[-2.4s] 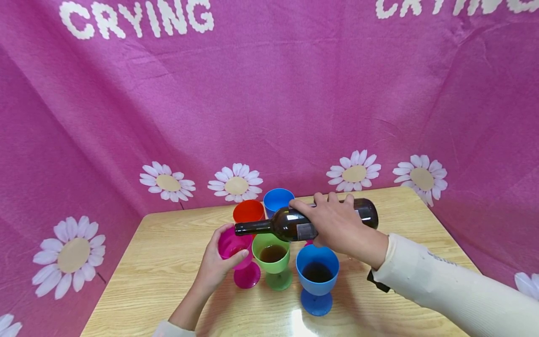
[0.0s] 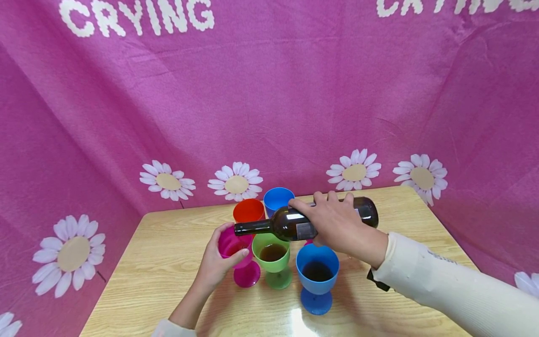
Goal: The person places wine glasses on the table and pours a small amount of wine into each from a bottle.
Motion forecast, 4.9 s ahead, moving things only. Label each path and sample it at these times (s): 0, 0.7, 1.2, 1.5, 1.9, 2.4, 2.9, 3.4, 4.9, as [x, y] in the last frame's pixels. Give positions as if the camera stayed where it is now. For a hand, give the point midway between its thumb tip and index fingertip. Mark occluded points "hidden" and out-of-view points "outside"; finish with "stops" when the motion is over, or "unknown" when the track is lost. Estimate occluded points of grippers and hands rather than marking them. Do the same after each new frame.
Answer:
dark green glass wine bottle: hidden [313, 220] [313, 216] [316, 211] [324, 203] [340, 200] [353, 209] [362, 216] [367, 224]

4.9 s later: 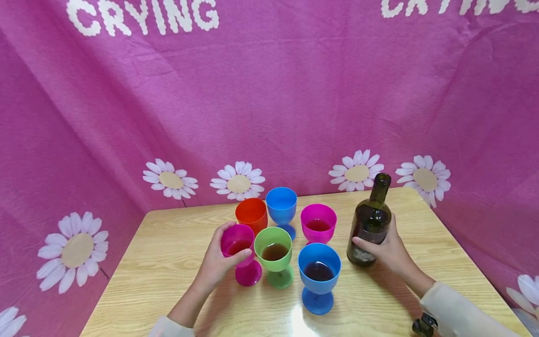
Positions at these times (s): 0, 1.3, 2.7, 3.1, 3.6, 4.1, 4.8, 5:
dark green glass wine bottle: [370, 225] [370, 224] [366, 222] [361, 210] [351, 191] [338, 183] [326, 185] [325, 185]
left hand: [247, 232] [256, 204] [261, 207] stops
right hand: [366, 218] [367, 217] [363, 216] [356, 207] [346, 191] [334, 185] [322, 186] [321, 187]

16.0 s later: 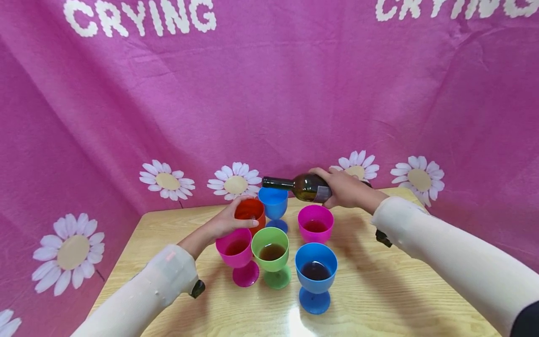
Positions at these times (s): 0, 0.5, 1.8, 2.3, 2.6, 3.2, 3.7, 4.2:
dark green glass wine bottle: [322, 189] [328, 191] [353, 202] [355, 205] stops
right hand: [316, 190] [325, 189] [349, 195] [352, 200] stops

